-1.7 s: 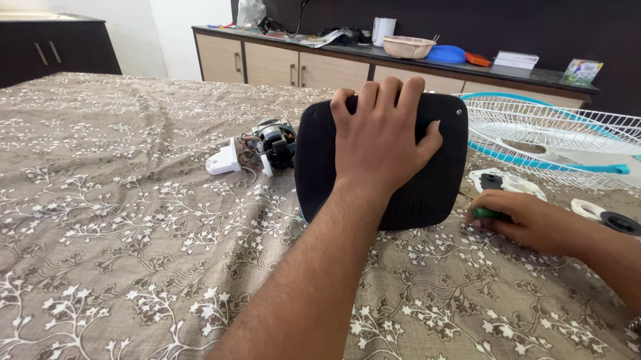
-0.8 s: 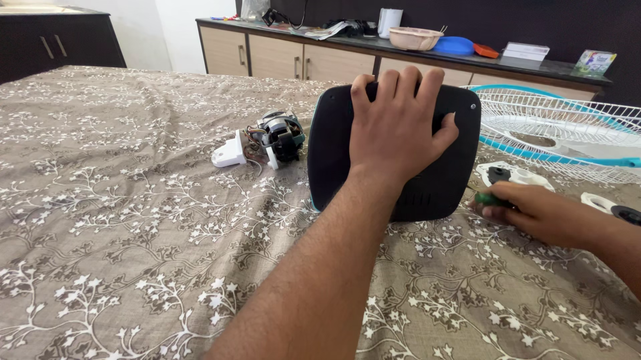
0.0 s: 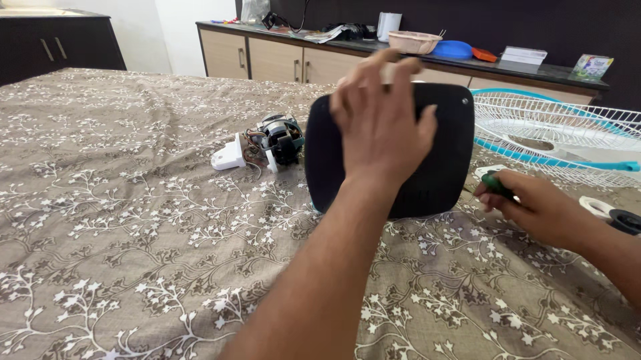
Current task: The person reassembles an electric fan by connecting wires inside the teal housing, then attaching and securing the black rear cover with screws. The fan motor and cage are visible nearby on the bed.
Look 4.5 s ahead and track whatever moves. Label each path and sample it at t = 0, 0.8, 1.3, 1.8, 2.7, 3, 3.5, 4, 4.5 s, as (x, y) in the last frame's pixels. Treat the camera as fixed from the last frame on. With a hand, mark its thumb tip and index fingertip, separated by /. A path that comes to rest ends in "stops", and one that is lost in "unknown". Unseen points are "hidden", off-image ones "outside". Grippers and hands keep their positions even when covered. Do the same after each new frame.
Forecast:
teal fan base with black cover: (390, 151) (399, 138) (403, 117) (386, 115) (386, 119) (389, 120) (394, 116) stops
green-handled screwdriver: (493, 184) (493, 177) (480, 176) (514, 162) (494, 163) (498, 164) (489, 164) (487, 170) (494, 175)
left hand: (427, 111)/(411, 68) (356, 138)/(334, 145) (411, 139)/(378, 138) (432, 147)/(411, 149) (427, 151)/(402, 153) (430, 156)/(403, 156) (437, 157)/(409, 158) stops
right hand: (489, 200)/(482, 196) (478, 191)/(474, 188) (460, 185)/(455, 195) (491, 165)/(485, 159) (471, 168)/(463, 165) (475, 168)/(467, 169) (472, 173)/(464, 174) (461, 177)/(460, 167) (459, 180)/(468, 169)

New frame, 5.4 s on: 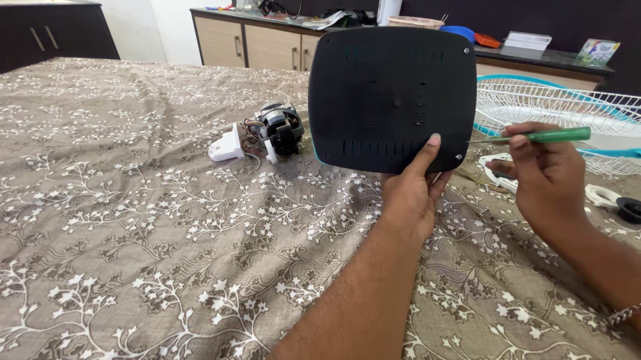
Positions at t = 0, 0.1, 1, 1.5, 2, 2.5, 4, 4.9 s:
green-handled screwdriver: (541, 137) (545, 137) (536, 147) (515, 152) (495, 148) (499, 147) (501, 148) (537, 125)
right hand: (516, 140)/(509, 136) (520, 140)/(517, 134) (510, 152)/(524, 141) (495, 163)/(511, 129) (502, 156)/(512, 121) (506, 150)/(514, 130) (510, 153)/(515, 132) (554, 123)/(547, 129)

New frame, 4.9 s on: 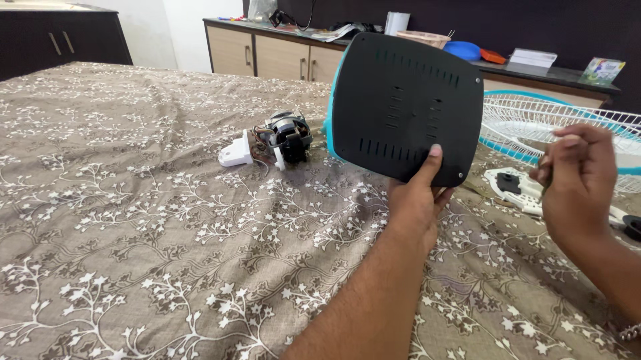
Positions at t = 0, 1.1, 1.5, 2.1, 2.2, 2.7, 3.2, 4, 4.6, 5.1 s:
teal fan base with black cover: (406, 110) (414, 123) (395, 124) (393, 135) (395, 134) (420, 118) (420, 87) (431, 94) (431, 95) (436, 97)
green-handled screwdriver: (541, 142) (525, 190) (507, 211) (501, 206) (502, 204) (494, 204) (494, 183) (481, 178) (476, 181) (476, 180)
small silver screw: (461, 175) (453, 191) (436, 188) (446, 182) (447, 180) (484, 144) (498, 40) (508, 58) (506, 58) (510, 64)
left hand: (438, 152)/(417, 152) (432, 163)/(367, 157) (364, 128)/(322, 159) (369, 159)/(329, 141) (368, 160)/(329, 144) (399, 147)/(364, 150) (417, 144)/(408, 146) (438, 161)/(418, 147) (436, 161)/(417, 148) (440, 165)/(411, 148)
right hand: (558, 141)/(551, 146) (498, 201)/(506, 202) (485, 230)/(491, 228) (481, 220)/(485, 221) (481, 221)/(489, 218) (479, 214)/(488, 215) (465, 189)/(464, 194) (462, 187)/(451, 184) stops

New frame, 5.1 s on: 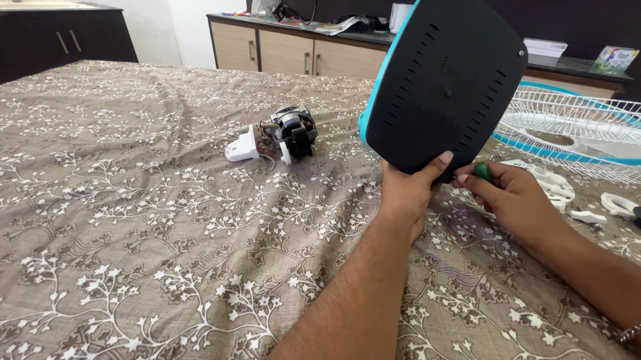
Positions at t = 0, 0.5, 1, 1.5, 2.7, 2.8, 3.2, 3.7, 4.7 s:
teal fan base with black cover: (444, 88) (445, 89) (444, 89) (446, 88) (423, 78) (422, 78) (425, 80) stops
green-handled screwdriver: (484, 173) (483, 176) (484, 181) (480, 185) (520, 158) (519, 161) (510, 174) (508, 175) (504, 162)
small silver screw: (521, 53) (522, 53) (523, 52) (524, 55) (495, 28) (493, 30) (498, 32) (500, 35) (502, 36)
small silver screw: (454, 178) hidden hidden hidden (448, 165) stops
right hand: (467, 180)/(457, 180) (464, 180)/(461, 178) (460, 186)/(466, 175) (459, 189)/(464, 176) (505, 164)/(515, 152) (504, 165)/(518, 151) (493, 177)/(510, 165) (487, 179)/(504, 165) (493, 167)/(516, 129)

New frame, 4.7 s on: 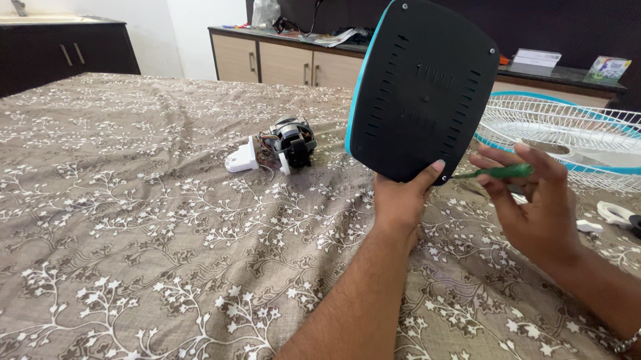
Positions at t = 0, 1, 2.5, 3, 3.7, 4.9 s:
teal fan base with black cover: (423, 93) (423, 97) (422, 94) (422, 97) (423, 97) (429, 122)
green-handled screwdriver: (497, 173) (473, 179) (494, 172) (492, 175) (480, 181) (529, 174)
small silver screw: (492, 51) (490, 62) (490, 59) (490, 62) (491, 65) (472, 56)
small silver screw: (444, 178) (439, 181) (439, 179) (440, 181) (439, 182) (484, 137)
left hand: (441, 166)/(417, 148) (437, 167)/(410, 148) (437, 167)/(405, 148) (439, 168)/(407, 148) (439, 169)/(407, 147) (415, 151)/(390, 160)
right hand: (487, 178)/(507, 141) (474, 189)/(477, 171) (503, 175)/(512, 160) (498, 178)/(509, 163) (482, 192)/(488, 154) (506, 186)/(513, 182)

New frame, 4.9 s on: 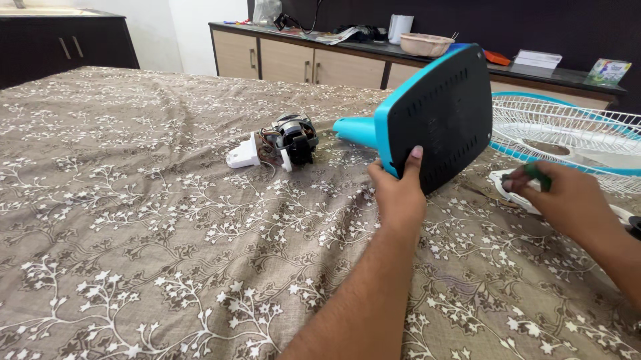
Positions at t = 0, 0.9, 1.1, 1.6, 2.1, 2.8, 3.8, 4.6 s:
teal fan base with black cover: (434, 120) (440, 135) (442, 136) (451, 135) (430, 92) (369, 123) (402, 117) (410, 113)
green-handled screwdriver: (533, 174) (496, 194) (495, 194) (491, 192) (501, 174) (511, 181) (503, 175) (505, 183)
small silver screw: (479, 54) (494, 87) (495, 87) (496, 82) (411, 17) (299, 77) (338, 60) (352, 52)
small silver screw: (489, 136) (485, 167) (485, 167) (486, 163) (464, 119) (434, 59) (474, 67) (484, 70)
left hand: (419, 149)/(393, 158) (427, 152)/(385, 150) (424, 140)/(367, 123) (437, 114)/(420, 89) (418, 126)/(372, 115) (420, 152)/(405, 154) (452, 172)/(433, 161) (460, 175)/(440, 160)
right hand: (510, 186)/(516, 182) (504, 209)/(496, 198) (500, 210)/(496, 202) (498, 208)/(499, 203) (492, 181)/(497, 179) (482, 179)/(474, 175) (484, 175)/(474, 180) (476, 184)/(476, 172)

